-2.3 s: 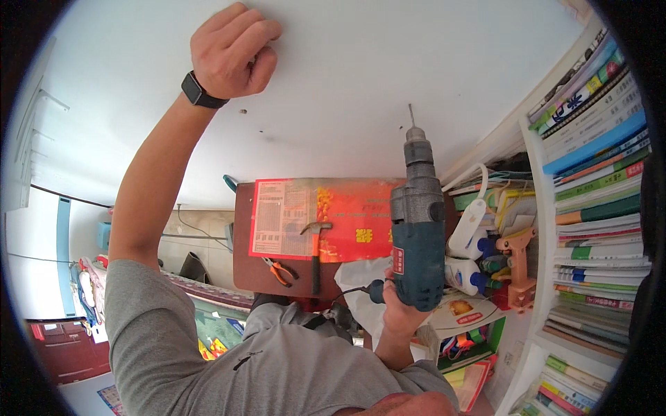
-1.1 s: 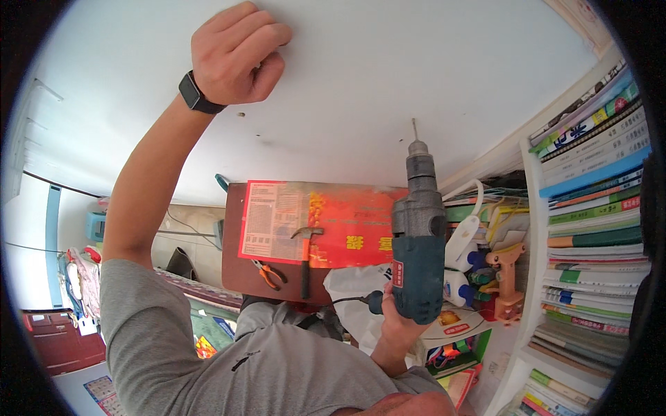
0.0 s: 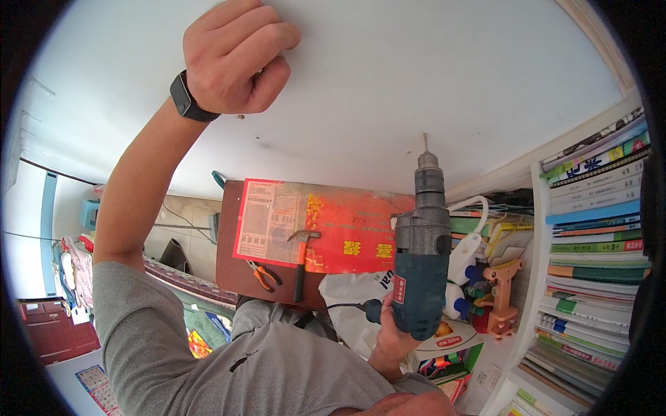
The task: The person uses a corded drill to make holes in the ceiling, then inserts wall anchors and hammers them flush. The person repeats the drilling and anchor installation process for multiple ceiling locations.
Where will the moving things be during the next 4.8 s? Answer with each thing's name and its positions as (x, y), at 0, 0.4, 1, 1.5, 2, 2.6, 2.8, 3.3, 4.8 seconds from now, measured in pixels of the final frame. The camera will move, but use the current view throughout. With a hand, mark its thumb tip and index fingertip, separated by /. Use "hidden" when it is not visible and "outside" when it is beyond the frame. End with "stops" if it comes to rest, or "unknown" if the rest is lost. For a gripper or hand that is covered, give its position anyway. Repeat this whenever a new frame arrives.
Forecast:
blue corded drill: (424, 250) (429, 245) (399, 299) (323, 326) (236, 291) (263, 251) (272, 266) (270, 260) (260, 252)
left hand: (263, 47)/(291, 36) (274, 45)/(291, 37) (279, 39)/(298, 35) (272, 58)/(278, 55) (226, 308)/(242, 295) (242, 272)/(251, 247) (252, 283)/(261, 256) (255, 266)/(266, 244) (248, 289)/(254, 284)
right hand: (391, 305)/(425, 288) (390, 306)/(415, 285) (349, 349)/(379, 335) (280, 356)/(308, 350) (220, 315)/(253, 309) (275, 348)/(286, 338) (286, 362)/(291, 360) (268, 385)/(267, 385) (257, 375)/(255, 376)

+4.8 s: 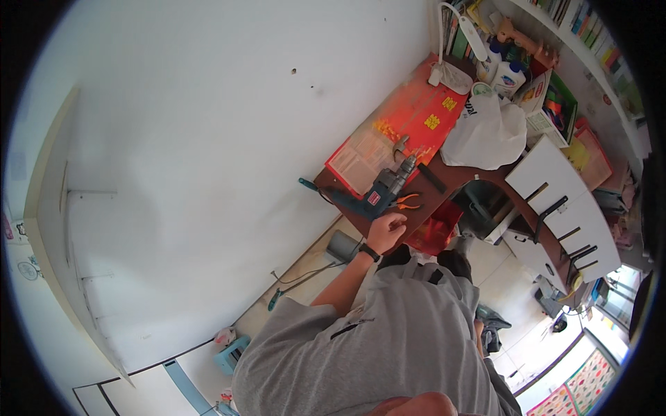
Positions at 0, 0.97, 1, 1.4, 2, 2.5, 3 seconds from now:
left hand: (404, 227)/(405, 219) (404, 247)/(404, 240) (402, 244)/(402, 238) (404, 243)/(405, 240) (393, 254)/(393, 247) (398, 250)/(399, 245) (505, 283)/(507, 279)
right hand: (468, 323)/(468, 325) (469, 307)/(467, 307) (467, 311)/(466, 311) (446, 344)/(445, 342) (497, 292)/(496, 289) (466, 320)/(467, 315) (446, 338)/(448, 334)

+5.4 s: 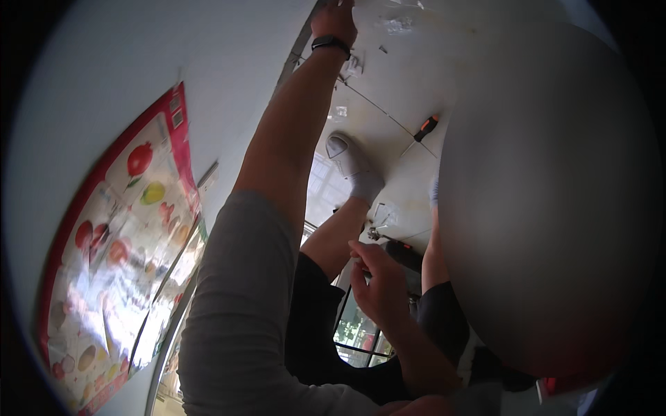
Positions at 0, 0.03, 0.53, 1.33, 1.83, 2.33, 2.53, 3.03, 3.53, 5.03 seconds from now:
small clear plastic packet: (395, 24) (395, 24) (395, 24) (395, 24) (395, 24) (395, 24) (395, 24) (395, 24) (421, 31) (387, 225)
left hand: (346, 14)/(350, 4) (342, 13)/(347, 5) (380, 25)/(380, 17) (376, 23)/(372, 20) (397, 27)/(393, 25) (357, 54)/(360, 57) (372, 49)/(364, 46) (390, 54)/(398, 64) (408, 34)/(403, 38) (407, 222)/(411, 226)
right hand: (360, 262)/(355, 241) (361, 263)/(357, 242) (358, 252)/(357, 230) (353, 248)/(351, 226) (353, 247)/(352, 226) (355, 244)/(355, 226) (356, 244)/(356, 226) (360, 243)/(359, 225) (362, 241)/(361, 223) (417, 227)/(418, 219)

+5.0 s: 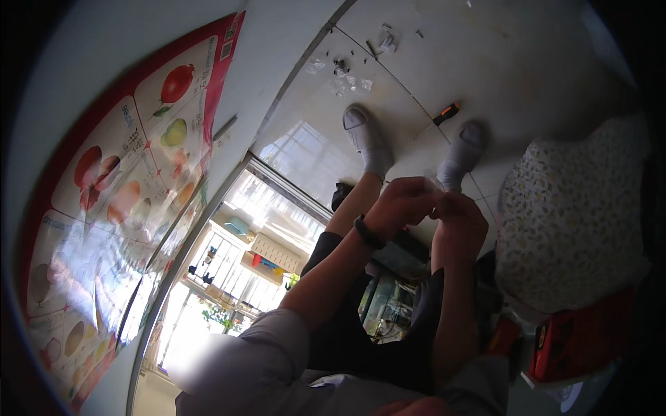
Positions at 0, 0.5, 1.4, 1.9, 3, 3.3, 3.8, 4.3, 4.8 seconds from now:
small clear plastic packet: (437, 190) (436, 204) (432, 199) (442, 205) (450, 201) (444, 203) (441, 203) stops
left hand: (436, 195)/(437, 200) (433, 214)/(432, 212) (423, 197)/(425, 203) (431, 202)/(432, 209) (438, 204)/(441, 190) stops
right hand: (441, 202)/(442, 195) (444, 206)/(445, 194) (437, 209)/(439, 198) (447, 209)/(447, 200) (456, 211)/(451, 204) (447, 214)/(442, 208) (446, 210)/(443, 211) (444, 208)/(440, 203) (445, 205)/(447, 199)

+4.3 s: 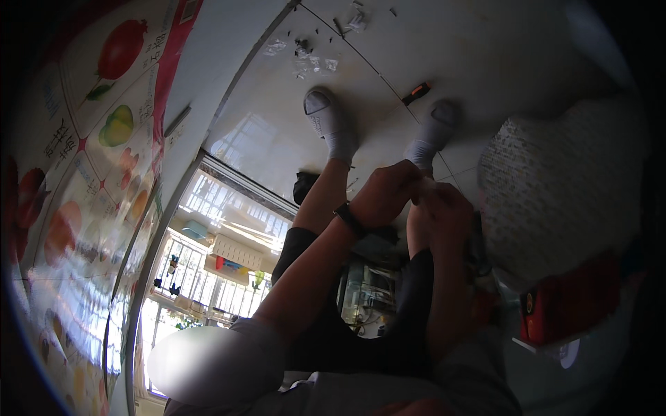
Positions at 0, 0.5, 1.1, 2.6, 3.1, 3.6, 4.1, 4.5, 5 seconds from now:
small clear plastic packet: (425, 184) (427, 184) (440, 183) hidden hidden hidden hidden hidden hidden
clear packet of wall anchors: (357, 21) (357, 21) (357, 21) (357, 21) (357, 21) (357, 21) (357, 21) (381, 35) (407, 52)
left hand: (424, 187)/(422, 183) (421, 183)/(417, 177) (435, 184)/(436, 171) (377, 132)/(376, 116) (388, 136)/(399, 140) (381, 125)/(394, 138) (362, 120)/(365, 145) (379, 124)/(388, 150) (378, 122)/(385, 147)
right hand: (428, 191)/(424, 186) (429, 188)/(430, 181) (442, 186)/(442, 184) (413, 107)/(406, 94) (389, 149)/(391, 142) (403, 133)/(405, 127) (370, 23)/(370, 10) (375, 25)/(375, 16) (404, 38)/(399, 37)

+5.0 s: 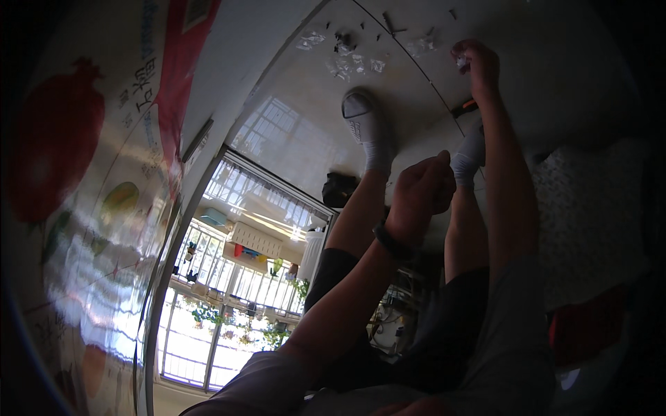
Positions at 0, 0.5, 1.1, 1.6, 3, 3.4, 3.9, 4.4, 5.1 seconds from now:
white wall anchors: hidden hidden hidden hidden outside outside (455, 402) (470, 388) (483, 383)
clear packet of wall anchors: (462, 62) hidden hidden hidden outside outside (420, 410) (438, 391) (463, 381)
left hand: (438, 153)/(444, 184) (438, 156)/(445, 186) (441, 161)/(447, 192) (426, 154)/(437, 186) outside outside (459, 403)/(458, 400) (472, 389)/(469, 385) (484, 384)/(483, 379)
right hand: (456, 44)/(449, 41) (416, 59)/(418, 55) (429, 35)/(433, 33) (431, 55)/(433, 54) (422, 414)/(428, 406) (422, 402)/(426, 396) (430, 395)/(433, 392) (445, 377)/(446, 374) (467, 371)/(468, 368)

